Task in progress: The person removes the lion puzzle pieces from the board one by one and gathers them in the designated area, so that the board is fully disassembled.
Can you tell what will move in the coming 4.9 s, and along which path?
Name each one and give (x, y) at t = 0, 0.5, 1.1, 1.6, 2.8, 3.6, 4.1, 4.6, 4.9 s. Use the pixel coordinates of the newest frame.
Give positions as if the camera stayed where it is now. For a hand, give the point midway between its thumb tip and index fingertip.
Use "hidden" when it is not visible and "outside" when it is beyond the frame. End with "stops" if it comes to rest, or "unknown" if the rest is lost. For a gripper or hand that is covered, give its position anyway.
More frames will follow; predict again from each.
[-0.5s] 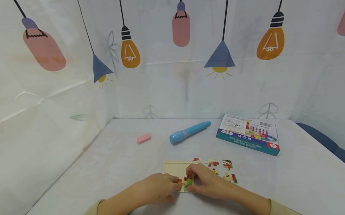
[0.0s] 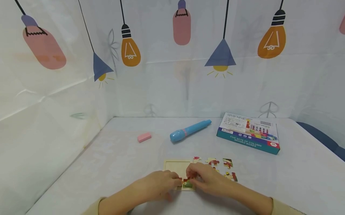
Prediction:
puzzle piece with green bush: (188, 184) (188, 185) (194, 184) (207, 177) (233, 188) (237, 191) stops
left hand: (177, 198) (176, 196) (176, 194) (176, 194) (177, 190) stops
right hand: (189, 182) (190, 185) (194, 182) (206, 175) (232, 182) (236, 186) (237, 185) (238, 193) (238, 194)

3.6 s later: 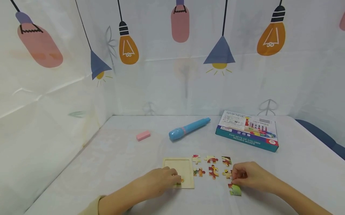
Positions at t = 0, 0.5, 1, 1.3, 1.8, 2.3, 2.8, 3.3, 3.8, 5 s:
left hand: (175, 188) (175, 187) (175, 188) (176, 188) (175, 188) (171, 187) (169, 188) (167, 187) stops
right hand: (234, 184) (235, 183) (236, 191) (236, 192) (238, 187) (233, 173) (227, 157) (212, 156) (191, 159) (179, 184)

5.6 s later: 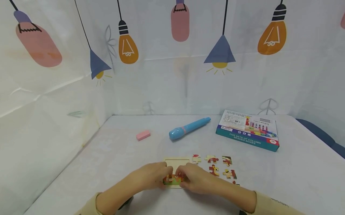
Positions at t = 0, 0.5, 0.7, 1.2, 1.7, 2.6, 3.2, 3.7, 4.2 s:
puzzle piece with orange body and grass: (177, 180) (176, 181) (177, 183) (179, 181) (184, 177) (201, 177) (209, 180) (213, 182) (217, 186)
right hand: (179, 184) (178, 184) (180, 184) (181, 181) (186, 178) (202, 178) (211, 181) (217, 182) (219, 184)

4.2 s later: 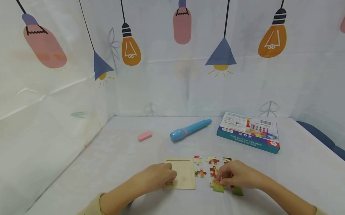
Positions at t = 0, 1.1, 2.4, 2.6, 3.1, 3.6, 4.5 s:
left hand: (167, 190) (168, 190) (169, 183) (171, 178) (168, 182) stops
right hand: (220, 185) (218, 182) (202, 177) (193, 177) (173, 182) (169, 185) (168, 186)

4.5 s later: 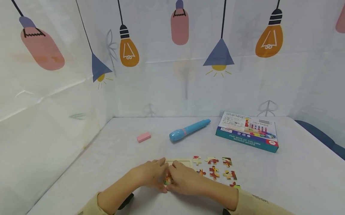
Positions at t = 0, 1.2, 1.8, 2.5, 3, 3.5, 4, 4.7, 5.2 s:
puzzle piece with yellow figure and grass: (168, 179) (169, 179) (168, 179) (168, 183) (169, 183) (171, 186) (178, 181) (187, 178) (196, 177)
right hand: (168, 187) (168, 185) (165, 182) (166, 185) (168, 191) (171, 187) (177, 182) (188, 177) (196, 175)

